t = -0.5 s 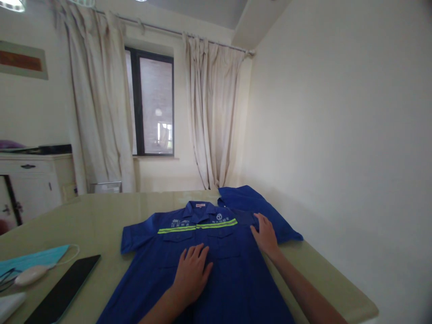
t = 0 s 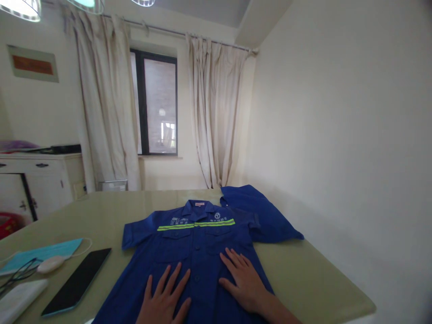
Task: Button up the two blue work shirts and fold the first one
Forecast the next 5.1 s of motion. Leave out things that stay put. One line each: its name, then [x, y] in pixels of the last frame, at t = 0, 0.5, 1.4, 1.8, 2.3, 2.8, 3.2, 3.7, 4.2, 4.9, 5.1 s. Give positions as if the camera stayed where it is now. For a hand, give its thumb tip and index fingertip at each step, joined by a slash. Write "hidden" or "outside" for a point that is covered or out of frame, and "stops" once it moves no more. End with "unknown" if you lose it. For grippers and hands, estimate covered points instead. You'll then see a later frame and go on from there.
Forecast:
blue work shirt with reflective stripe: [196, 257] [201, 254] [199, 256] [200, 256] [199, 256] [199, 256] [199, 256] [199, 255] [196, 262] [185, 270] [190, 272]
left hand: [189, 298]/[190, 271] [195, 292]/[195, 266] [135, 241]/[129, 239] [142, 229]/[145, 220] [170, 246]/[168, 235] [175, 247]/[173, 234] [175, 247]/[173, 234] [176, 248]/[172, 234] [180, 251]/[171, 245] [212, 221]/[213, 228] [194, 223]/[194, 218]

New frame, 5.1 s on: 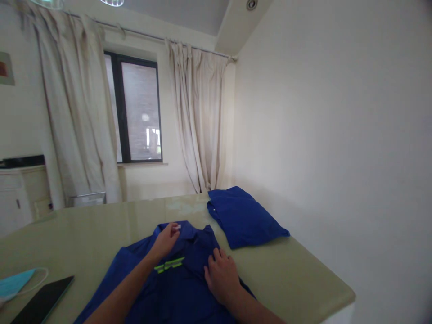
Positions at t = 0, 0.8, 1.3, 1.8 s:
blue work shirt with reflective stripe: [171, 288] [179, 258] [188, 276] [183, 267]
left hand: [177, 232]/[178, 226] [137, 219]/[136, 215] [149, 281]/[152, 261] [150, 264]/[154, 252]
right hand: [207, 267]/[207, 261] [219, 207]/[223, 202] [210, 254]/[214, 239] [201, 240]/[207, 228]

